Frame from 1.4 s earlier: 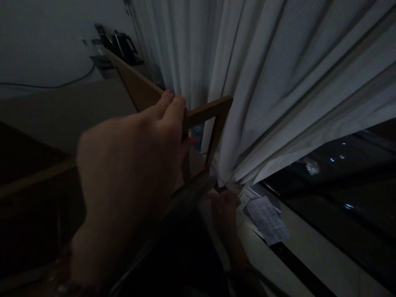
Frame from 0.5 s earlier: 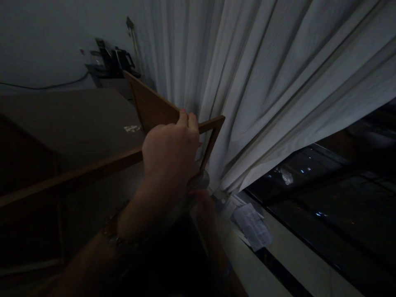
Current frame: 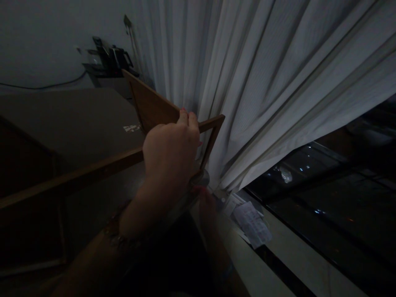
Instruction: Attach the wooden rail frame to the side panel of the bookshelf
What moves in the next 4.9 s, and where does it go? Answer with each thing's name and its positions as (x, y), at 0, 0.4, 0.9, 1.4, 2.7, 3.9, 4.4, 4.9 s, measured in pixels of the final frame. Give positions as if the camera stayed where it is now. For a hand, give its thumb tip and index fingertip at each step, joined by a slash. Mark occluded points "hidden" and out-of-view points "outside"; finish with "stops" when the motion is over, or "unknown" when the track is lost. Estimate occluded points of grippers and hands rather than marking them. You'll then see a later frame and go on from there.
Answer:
left hand: (199, 138)/(192, 119) (199, 139)/(192, 120) (199, 138)/(192, 120) (200, 139)/(195, 120) (201, 139)/(192, 121) (204, 141)/(193, 122) (202, 141)/(192, 122) (207, 139)/(189, 123)

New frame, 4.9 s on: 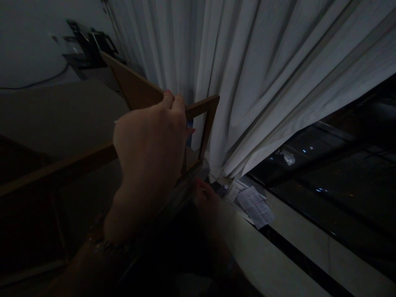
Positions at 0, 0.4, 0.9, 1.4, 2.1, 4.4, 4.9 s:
left hand: (198, 125)/(177, 108) (193, 127)/(176, 108) (189, 129)/(176, 107) (190, 130)/(176, 107) (187, 127)/(175, 111) unknown
right hand: (197, 185)/(194, 180) (199, 183)/(206, 173) (201, 181)/(194, 181) (204, 187)/(194, 183) (193, 186)/(186, 187) unknown

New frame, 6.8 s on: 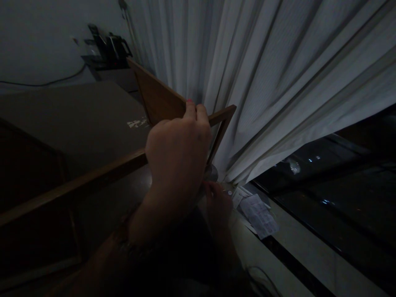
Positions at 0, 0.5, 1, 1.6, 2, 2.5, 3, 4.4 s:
small metal hex key: hidden (213, 186) (209, 184) (206, 186) (202, 183) (205, 181) (200, 181) (218, 170)
left hand: (212, 130)/(202, 115) (211, 131)/(201, 115) (213, 130)/(201, 116) (213, 130)/(202, 114) (210, 132)/(199, 116) (210, 133)/(198, 114) (209, 133)/(198, 115) (204, 135)/(198, 108)
right hand: (206, 184)/(203, 185) (209, 185)/(211, 179) (208, 185)/(201, 186) (206, 187)/(206, 186) (206, 189)/(205, 187) (208, 187)/(210, 180) (205, 190)/(204, 187) (225, 175)/(216, 170)

